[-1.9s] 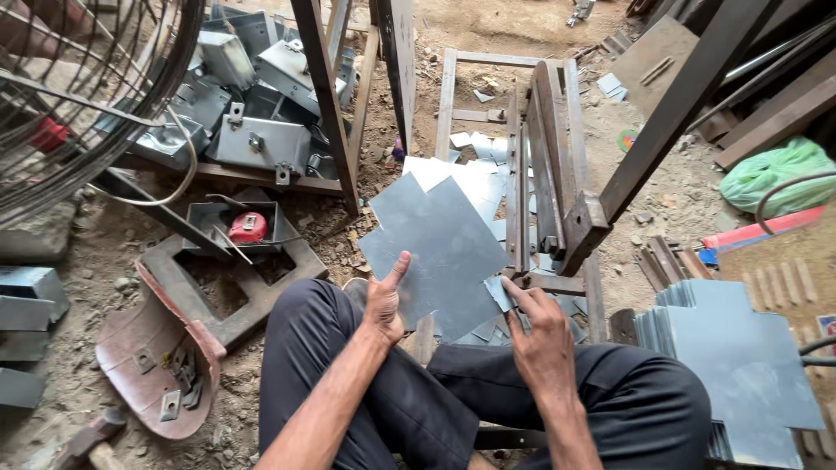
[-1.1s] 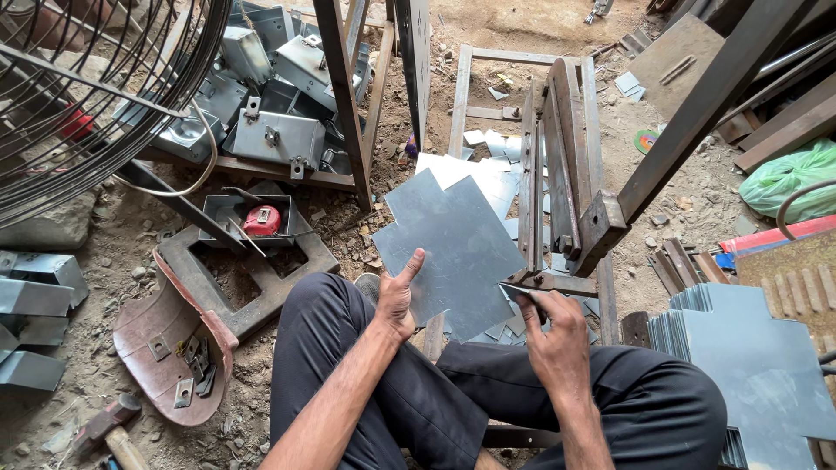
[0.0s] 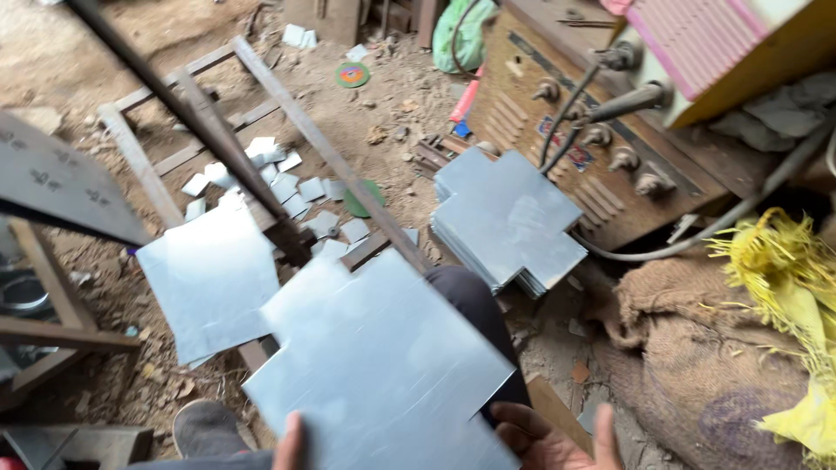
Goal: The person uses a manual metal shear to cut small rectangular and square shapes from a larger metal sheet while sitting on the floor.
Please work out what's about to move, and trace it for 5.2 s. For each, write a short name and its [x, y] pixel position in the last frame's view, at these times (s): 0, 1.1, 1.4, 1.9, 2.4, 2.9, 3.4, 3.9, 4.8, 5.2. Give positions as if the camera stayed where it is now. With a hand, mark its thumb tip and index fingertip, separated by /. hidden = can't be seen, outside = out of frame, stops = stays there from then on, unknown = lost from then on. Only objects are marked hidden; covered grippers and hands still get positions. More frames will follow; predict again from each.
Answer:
cross-shaped notched metal sheet: [379, 366] [521, 228] [531, 221] [538, 220] [548, 216] [537, 214] [531, 211] [530, 212] [542, 199] [525, 203]
stack of notched metal sheets: [503, 222] [503, 222] [503, 222] [503, 222] [503, 222] [503, 222] [503, 222] [503, 222] [535, 209] [521, 211]
left hand: [300, 371]/[321, 349] [413, 194]/[415, 189] [438, 206]/[443, 203] [449, 192]/[459, 193] [435, 179]/[493, 147] [469, 172]/[514, 157] [471, 156]/[464, 143] [487, 159]/[474, 167] [381, 261]/[386, 251] [269, 336]/[283, 326]
right hand: [603, 402]/[494, 402] [578, 283]/[581, 274] [577, 290]/[618, 264] [560, 297]/[622, 254] [558, 286]/[628, 231] [555, 276]/[614, 219] [629, 246]/[630, 260] [608, 233]/[616, 255] [557, 271]/[624, 206] [551, 275]/[608, 203]

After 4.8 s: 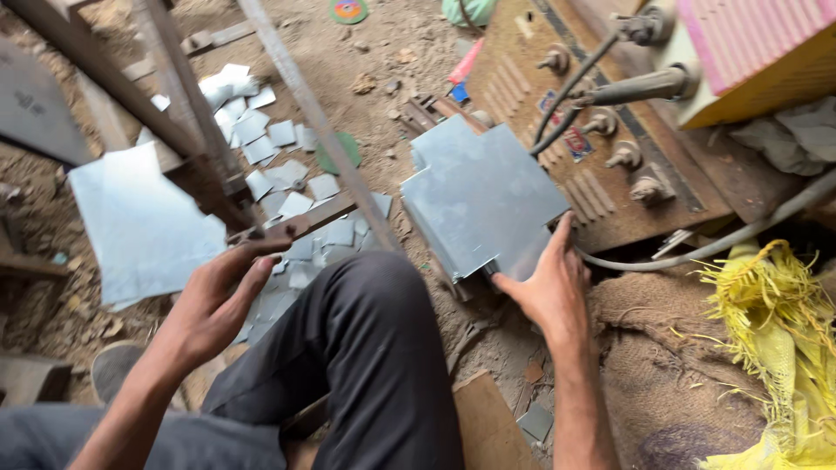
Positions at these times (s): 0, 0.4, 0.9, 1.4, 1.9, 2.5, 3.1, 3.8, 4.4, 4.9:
cross-shaped notched metal sheet: [486, 196] [468, 197] [467, 208] [466, 209] [480, 209] [479, 212] [475, 209] [474, 221] [468, 207] [469, 209]
stack of notched metal sheets: [481, 204] [442, 213] [435, 228] [438, 229] [470, 223] [478, 223] [472, 219] [474, 227] [466, 215] [467, 216]
left hand: [270, 264]/[287, 249] [143, 338]/[167, 324] [155, 338]/[168, 324] [224, 317]/[232, 286] [444, 104]/[436, 108] [443, 116]/[436, 141] [447, 101]/[424, 129] [454, 117]/[431, 133] [387, 116]/[389, 129] [416, 145]/[396, 157]
right hand: [493, 279]/[574, 212] [488, 282]/[558, 207] [486, 293]/[545, 208] [476, 298]/[554, 214] [587, 273]/[558, 287] [601, 249]/[525, 248] [575, 257]/[512, 239] [591, 261]/[511, 259] [578, 261]/[509, 247] [572, 265]/[508, 256]

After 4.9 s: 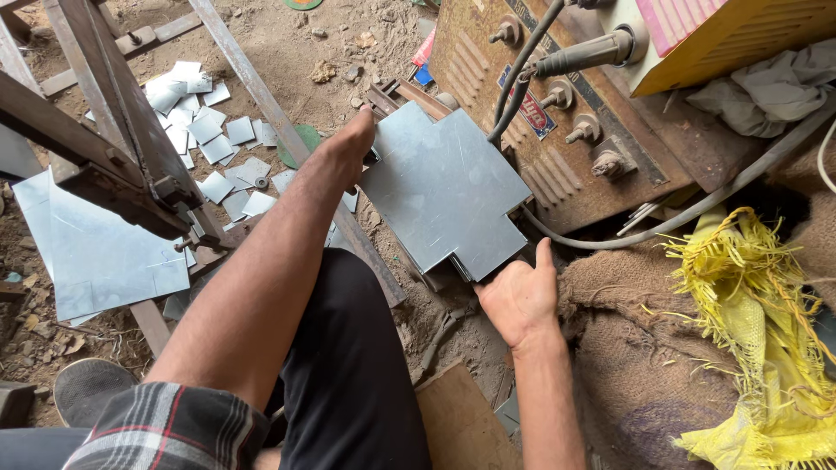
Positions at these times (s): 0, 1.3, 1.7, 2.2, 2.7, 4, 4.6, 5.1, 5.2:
left hand: [387, 123]/[368, 138] [373, 94]/[369, 120] [373, 98]/[364, 121] [386, 103]/[359, 123] [401, 116]/[375, 143] [397, 110]/[372, 138] [399, 121]/[368, 97] [92, 355]/[131, 336] [85, 346]/[115, 322]
right hand: [547, 239]/[485, 233] [724, 2]/outside [526, 272]/[565, 250] [551, 273]/[512, 282] [437, 268]/[430, 272] [463, 247]/[430, 241] [457, 324]/[474, 295] [521, 388]/[533, 374] [522, 402]/[535, 383]

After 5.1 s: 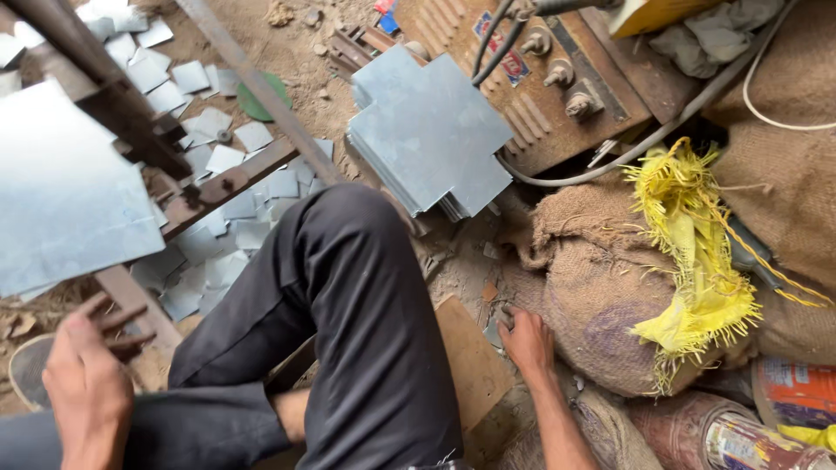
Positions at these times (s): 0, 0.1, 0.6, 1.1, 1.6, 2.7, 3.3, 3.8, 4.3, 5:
small metal nut: hidden hidden hidden hidden hidden [438, 210] [159, 318] hidden hidden [204, 179]
left hand: [74, 313]/[109, 296] [64, 303]/[89, 281] [93, 294]/[127, 281] [104, 292]/[135, 284] [114, 292]/[141, 283] [141, 306]/[151, 290] [169, 327]/[184, 313] [132, 309]/[161, 300] [144, 307]/[163, 301] [164, 300]/[171, 292]
right hand: [499, 322]/[509, 309] [501, 333]/[511, 316] [501, 329]/[513, 313] [496, 296]/[507, 290] [486, 268]/[501, 259] [438, 221]/[449, 207] [145, 342]/[141, 318] [226, 205]/[225, 205] [208, 191]/[213, 176] [210, 187]/[214, 184]

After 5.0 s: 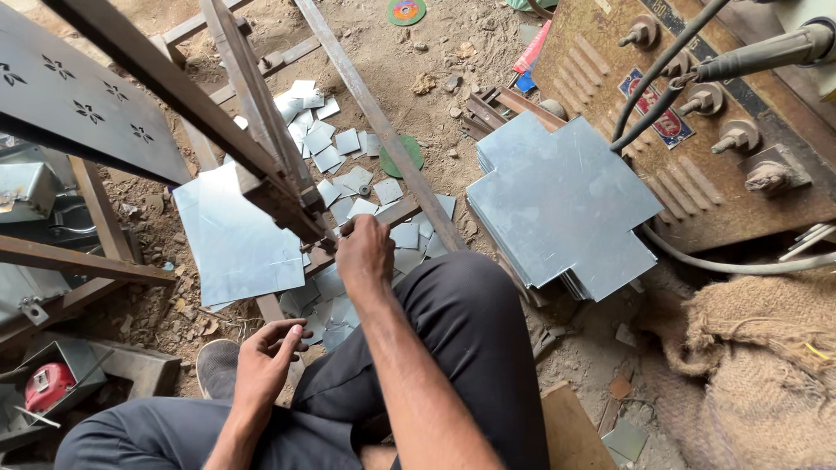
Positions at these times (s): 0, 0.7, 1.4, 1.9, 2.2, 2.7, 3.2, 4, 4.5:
left hand: [298, 329]/[304, 322] [286, 332]/[292, 324] stops
right hand: [343, 238]/[347, 235] [341, 210]/[356, 199] [332, 224]/[357, 199] [332, 221]/[365, 196] [332, 220]/[371, 198] [331, 222]/[367, 195] [360, 226]/[363, 208] [338, 214]/[340, 213] [341, 235]/[340, 224]

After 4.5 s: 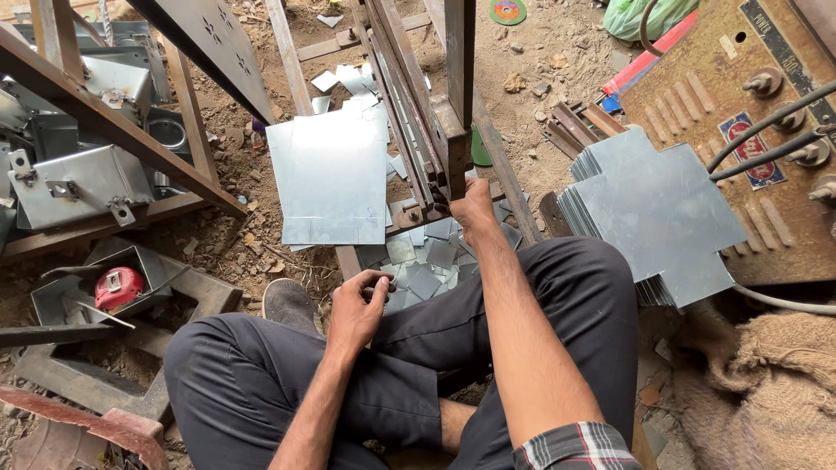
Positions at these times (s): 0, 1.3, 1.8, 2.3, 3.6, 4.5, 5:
right hand: [438, 202]/[440, 191] [437, 190]/[443, 187] [434, 190]/[455, 174] [434, 187]/[472, 168] [431, 188]/[464, 170] [434, 188]/[479, 171] [434, 187]/[470, 173]

